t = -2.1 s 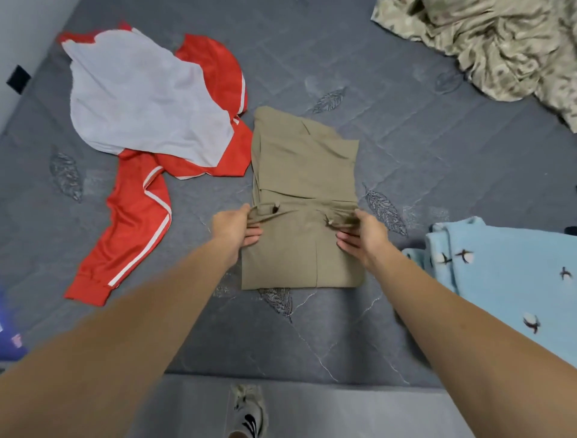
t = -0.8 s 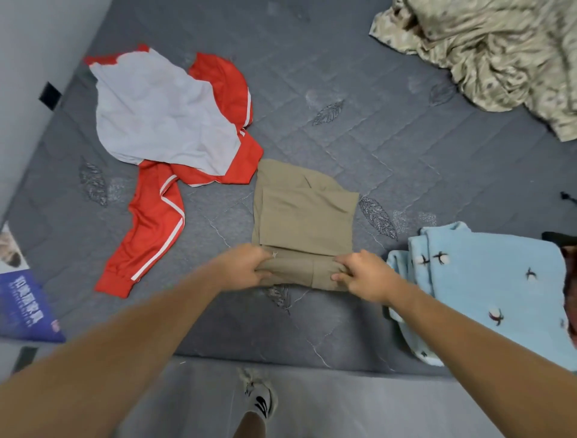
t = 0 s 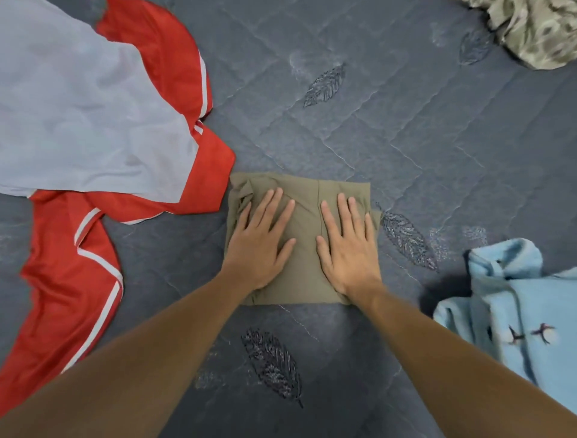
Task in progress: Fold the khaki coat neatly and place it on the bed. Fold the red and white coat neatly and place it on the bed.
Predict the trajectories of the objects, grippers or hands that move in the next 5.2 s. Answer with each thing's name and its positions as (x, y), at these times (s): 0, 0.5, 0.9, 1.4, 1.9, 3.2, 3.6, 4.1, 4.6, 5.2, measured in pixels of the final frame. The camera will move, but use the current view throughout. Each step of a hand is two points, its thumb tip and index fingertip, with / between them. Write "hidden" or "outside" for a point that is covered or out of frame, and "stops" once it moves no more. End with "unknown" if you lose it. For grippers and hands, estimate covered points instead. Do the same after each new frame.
khaki coat: (303, 238) (299, 236) (296, 241) (483, 293) (462, 305) hidden hidden hidden (546, 277) (546, 277)
red and white coat: (90, 135) (90, 135) (90, 135) (90, 135) (90, 135) (112, 128) (118, 138) (132, 175) (120, 197) (78, 164)
left hand: (291, 237)/(287, 201) (273, 223)/(239, 211) (281, 233)/(267, 220) outside outside (146, 228)/(130, 188) (125, 255)/(132, 246) (167, 313)/(193, 279) (141, 307)/(151, 320) unknown
right hand: (322, 236)/(329, 204) (335, 225)/(366, 212) (379, 237)/(390, 207) outside outside (172, 214)/(161, 165) (206, 216)/(193, 210) (240, 299)/(205, 249) (227, 250)/(247, 262) unknown

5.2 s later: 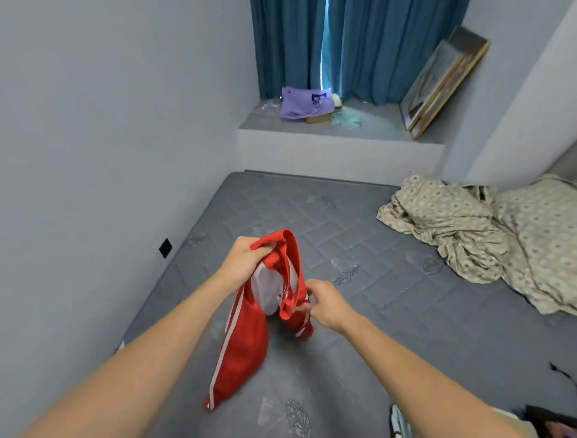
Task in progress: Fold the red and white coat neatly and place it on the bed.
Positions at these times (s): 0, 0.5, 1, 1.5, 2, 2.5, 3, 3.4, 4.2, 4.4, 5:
red and white coat: (263, 303) (291, 295) (300, 278) (280, 268) (279, 289) (282, 276) (282, 283) (282, 351) (213, 416) (232, 373) (260, 314)
left hand: (272, 249)/(277, 257) (257, 190)/(255, 205) (247, 168)/(248, 178) (253, 213)/(244, 190) (238, 222)/(222, 217) (221, 177)/(205, 188) (225, 253)/(215, 204) (180, 266)/(187, 261) (151, 314)/(119, 336) (185, 308)/(167, 323) (239, 253)/(227, 257)
right hand: (296, 313)/(297, 301) (320, 237)/(332, 230) (342, 203)/(358, 200) (340, 204)/(350, 205) (328, 220)/(340, 220) (330, 200)/(345, 203) (331, 202)/(348, 219) (327, 225)/(353, 243) (287, 307)/(305, 329) (287, 301)/(303, 319) (292, 247)/(299, 254)

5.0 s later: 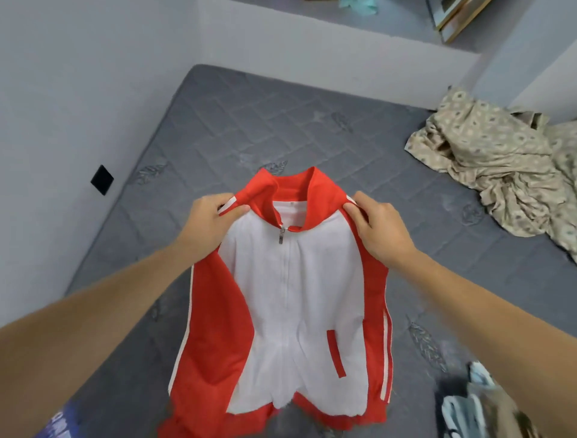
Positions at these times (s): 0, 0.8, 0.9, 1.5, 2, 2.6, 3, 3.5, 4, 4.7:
red and white coat: (287, 312) (282, 302) (284, 303) (287, 302) (296, 294) (311, 273) (327, 251) (341, 239) (340, 237) (314, 292)
left hand: (246, 208)/(226, 219) (271, 267)/(265, 242) (276, 270)/(271, 247) (341, 284)/(338, 257) (361, 272)/(359, 243) (400, 250)/(393, 230) (406, 235)/(397, 215) (405, 229)/(400, 209) (403, 226)/(399, 208) (330, 249)/(324, 231)
right hand: (349, 203)/(361, 216) (303, 262)/(306, 244) (314, 264)/(316, 246) (366, 279)/(376, 268) (390, 256)/(391, 261) (412, 250)/(421, 251) (440, 234)/(442, 237) (446, 233)/(458, 234) (439, 246)/(447, 231) (339, 252)/(339, 233)

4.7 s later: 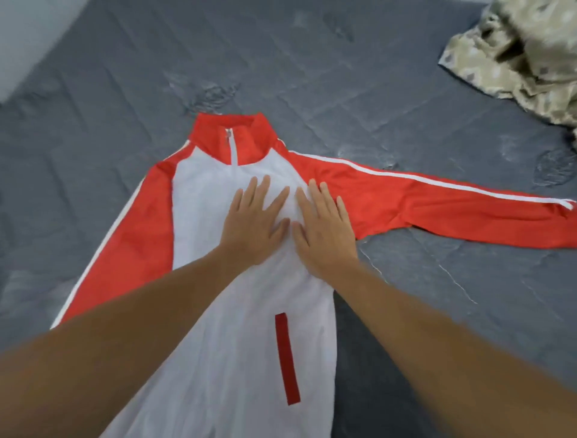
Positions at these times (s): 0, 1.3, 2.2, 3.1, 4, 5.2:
red and white coat: (252, 289) (146, 300) (136, 232) (76, 242) (224, 282) (336, 213)
left hand: (285, 218)/(282, 190) (40, 283)/(25, 300) outside outside (285, 234)/(287, 188) (492, 242)/(510, 212)
right hand: (300, 224)/(303, 192) (59, 266)/(55, 261) outside/(1, 181) outside (327, 185)/(327, 183) (522, 229)/(528, 206)

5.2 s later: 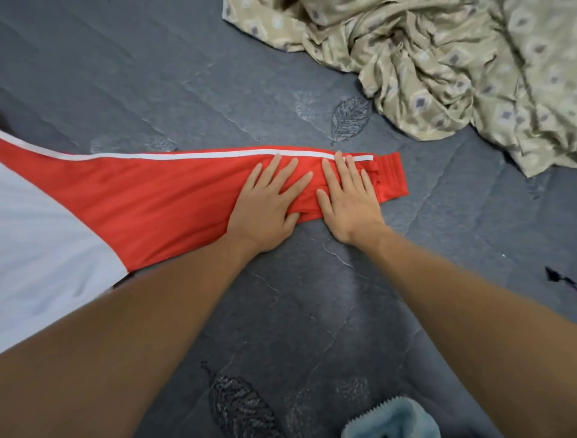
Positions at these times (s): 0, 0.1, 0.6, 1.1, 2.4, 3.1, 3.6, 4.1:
red and white coat: (81, 235) (53, 247) (34, 300) outside outside outside outside outside
left hand: (295, 215)/(307, 177) (288, 217)/(298, 179) (12, 209)/(14, 163) outside outside outside outside outside
right hand: (322, 192)/(329, 165) (325, 191)/(332, 162) (39, 215)/(47, 174) outside outside outside outside outside

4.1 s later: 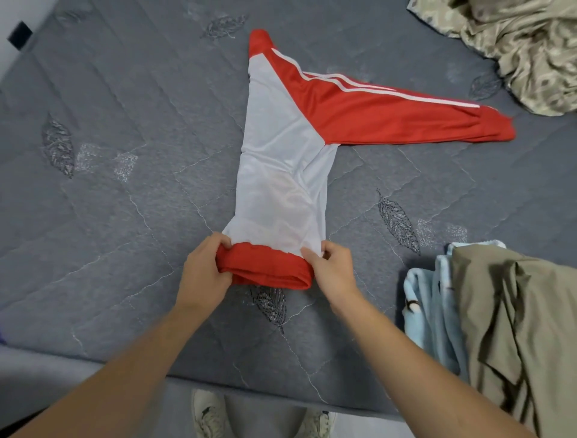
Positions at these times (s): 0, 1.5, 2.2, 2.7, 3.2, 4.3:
red and white coat: (287, 161) (291, 177) (296, 163) (324, 134) (322, 133) (301, 152)
left hand: (223, 274)/(233, 252) (266, 128)/(266, 121) (321, 128)/(318, 105) (386, 134)/(379, 109) (386, 134)/(380, 107) (390, 145)/(388, 117)
right hand: (303, 254)/(311, 266) (324, 177)/(331, 184) (353, 140)/(358, 121) (470, 124)/(478, 106) (484, 115)/(491, 117) (417, 119)/(423, 122)

